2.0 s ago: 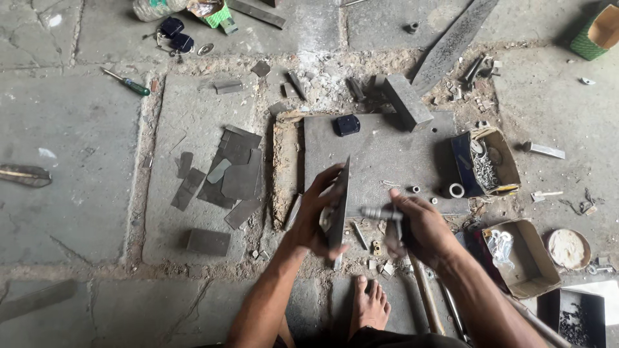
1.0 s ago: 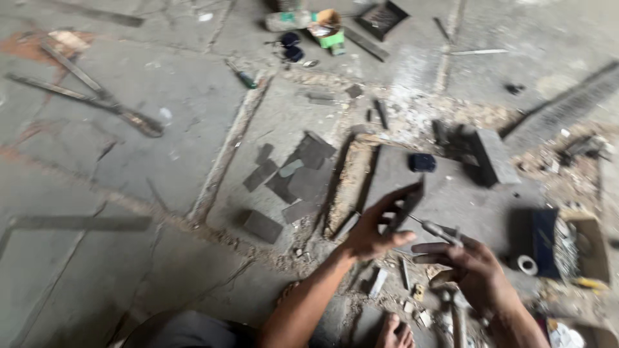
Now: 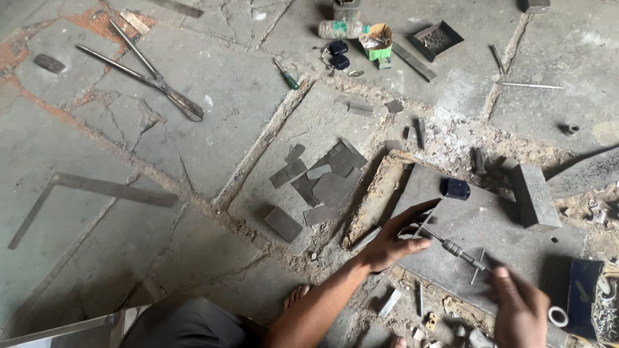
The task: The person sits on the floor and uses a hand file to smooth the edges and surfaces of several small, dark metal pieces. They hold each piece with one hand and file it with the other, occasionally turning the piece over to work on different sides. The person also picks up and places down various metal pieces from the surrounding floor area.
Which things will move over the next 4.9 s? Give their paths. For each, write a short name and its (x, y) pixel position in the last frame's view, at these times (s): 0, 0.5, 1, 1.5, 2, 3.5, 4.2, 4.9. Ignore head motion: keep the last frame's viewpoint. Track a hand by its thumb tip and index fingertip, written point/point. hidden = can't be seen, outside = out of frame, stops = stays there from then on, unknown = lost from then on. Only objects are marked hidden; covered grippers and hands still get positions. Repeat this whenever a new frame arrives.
rectangular metal lock plate with holes: (420, 222) (425, 227) (428, 230) (428, 227) (430, 239) (425, 265) (420, 285) (404, 307)
T-handle tap wrench: (458, 252) (463, 262) (464, 266) (464, 260) (469, 261) (481, 280) (471, 308) (457, 323)
left hand: (428, 246)/(437, 203) (432, 255)/(438, 212) (435, 253)/(442, 212) (433, 251)/(438, 209) (443, 253)/(446, 213) (443, 248)/(451, 227) (430, 273)/(435, 255) (414, 284)/(413, 276)
right hand: (490, 270)/(493, 245) (480, 275)/(474, 248) (508, 272)/(505, 252) (488, 273)/(472, 258) (488, 277)/(481, 256) (497, 299)/(502, 272) (469, 321)/(466, 299) (471, 347)/(476, 332)

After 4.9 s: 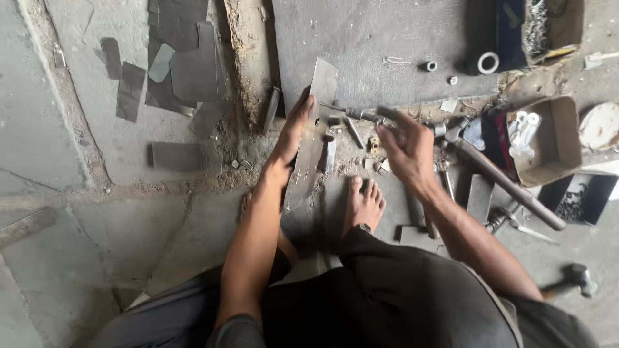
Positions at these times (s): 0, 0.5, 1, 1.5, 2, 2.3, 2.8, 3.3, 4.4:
rectangular metal lock plate with holes: (311, 133) (316, 137) (319, 138) (319, 128) (330, 118) (284, 116) (307, 114) (324, 112) (326, 98)
T-handle tap wrench: (364, 115) (369, 129) (368, 125) (369, 130) (354, 133) (394, 125) (370, 127) (340, 130) (340, 135)
left hand: (305, 108)/(309, 91) (321, 118)/(328, 91) (315, 115)/(327, 90) (316, 118)/(330, 93) (337, 131)/(334, 96) (254, 86)/(300, 86) (280, 107)/(303, 96) (315, 114)/(340, 73) (324, 125)/(344, 68)
right hand: (382, 131)/(383, 110) (375, 143)/(367, 124) (396, 126)/(392, 106) (383, 136)/(382, 111) (351, 138)/(346, 126) (389, 134)/(391, 132) (342, 166)/(328, 122) (360, 147)/(337, 129) (356, 146)/(337, 133)

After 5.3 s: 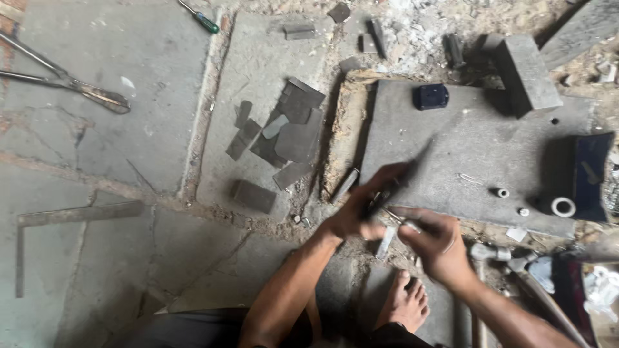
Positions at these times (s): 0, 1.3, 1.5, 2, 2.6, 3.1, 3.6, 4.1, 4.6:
rectangular metal lock plate with holes: (399, 184) (382, 174) (426, 206) (394, 184) (384, 170) (409, 174) (442, 203) (447, 201) (459, 202)
T-handle tap wrench: (410, 224) (401, 211) (404, 211) (411, 212) (418, 203) (473, 181) (477, 218) hidden hidden
left hand: (386, 233)/(407, 169) (382, 201)/(392, 145) (406, 263)/(419, 185) (398, 209)/(406, 152) (363, 203)/(396, 166) (410, 218)/(408, 146) (432, 248)/(445, 184) (436, 254)/(440, 184) (435, 264)/(451, 188)
right hand: (403, 232)/(397, 207) (402, 237)/(389, 207) (419, 225)/(410, 201) (413, 243)/(402, 208) (432, 232)/(432, 192) (480, 193)/(469, 177) (500, 213)/(468, 208) (482, 201)/(458, 199) (472, 205)/(452, 207)

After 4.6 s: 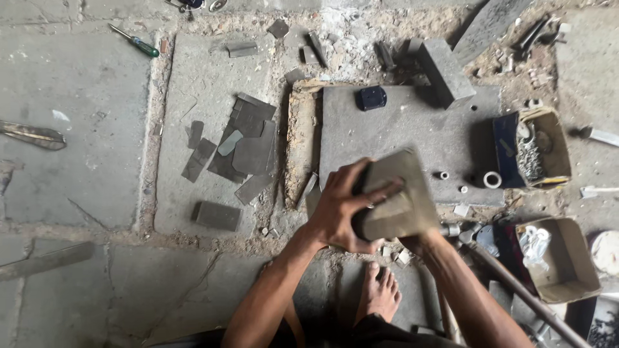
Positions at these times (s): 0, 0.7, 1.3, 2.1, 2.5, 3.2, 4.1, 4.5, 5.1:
rectangular metal lock plate with holes: (392, 196) (329, 178) (323, 181) (336, 181) (333, 185) (363, 175) (364, 161) (359, 164) (349, 162)
T-handle tap wrench: hidden (371, 192) (369, 198) (375, 202) (369, 201) (380, 207) (388, 197) (385, 198) (376, 191)
left hand: (382, 256)/(384, 185) (342, 207)/(338, 145) (331, 213)/(339, 153) (352, 201)/(351, 156) (350, 199)/(344, 156) (369, 208)/(355, 156) (371, 199)/(364, 154) (364, 199)/(352, 148) (359, 193)/(349, 147)
right hand: (404, 199)/(389, 204) (399, 208)/(402, 171) (386, 212)/(383, 185) (399, 217)/(401, 190) (398, 208)/(393, 196) (399, 192)/(384, 182) (410, 216)/(413, 177) (404, 190)/(398, 177) (397, 187)/(392, 195)

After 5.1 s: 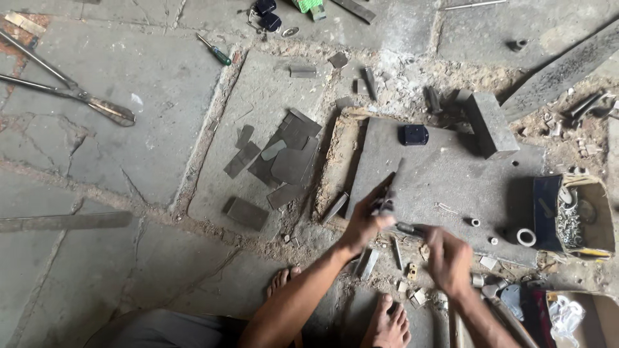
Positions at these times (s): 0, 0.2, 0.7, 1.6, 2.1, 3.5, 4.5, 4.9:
rectangular metal lock plate with holes: (390, 193) (400, 196) (367, 197) (394, 201) (404, 143) (391, 122) (396, 117) (393, 123)
T-handle tap wrench: (409, 229) (412, 233) (397, 218) (440, 207) (462, 140) (441, 134) (443, 144) (448, 142)
left hand: (396, 224)/(392, 180) (395, 244)/(394, 186) (363, 199)/(380, 171) (392, 163)/(411, 163) (383, 110)/(428, 128) (379, 115)/(399, 88) (382, 127)/(406, 93) (386, 132)/(403, 94)
right hand: (432, 229)/(424, 237) (426, 216)/(415, 232) (419, 219)/(414, 200) (457, 215)/(441, 195) (495, 146)/(448, 141) (461, 149)/(438, 136) (457, 159)/(456, 126) (467, 158)/(449, 137)

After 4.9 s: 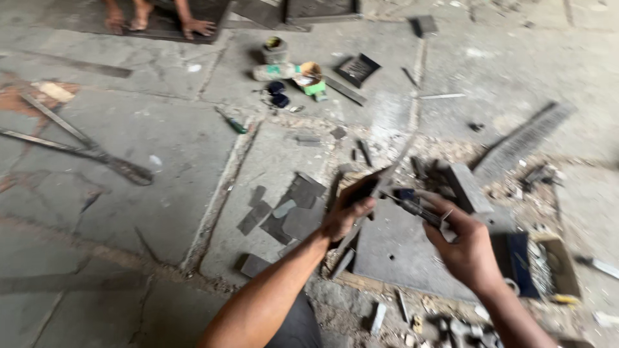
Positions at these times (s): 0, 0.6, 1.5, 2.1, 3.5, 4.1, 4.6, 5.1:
rectangular metal lock plate with holes: (372, 193) (361, 186) (367, 183) (365, 181) (420, 201) (419, 201) (413, 195) (361, 175)
T-handle tap wrench: (416, 209) (401, 199) (409, 200) (407, 200) (418, 228) (417, 232) (414, 231) (426, 216)
left hand: (370, 201)/(377, 172) (353, 195)/(364, 167) (354, 195)/(367, 167) (354, 190)/(368, 165) (385, 243)/(398, 193) (389, 246)/(401, 195) (383, 237)/(395, 192) (348, 185)/(368, 167)
right hand: (431, 221)/(416, 205) (438, 210)/(425, 211) (443, 196)/(426, 200) (430, 203)/(415, 187) (397, 239)/(401, 213) (402, 243)/(404, 219) (400, 239)/(407, 224) (415, 223)/(416, 219)

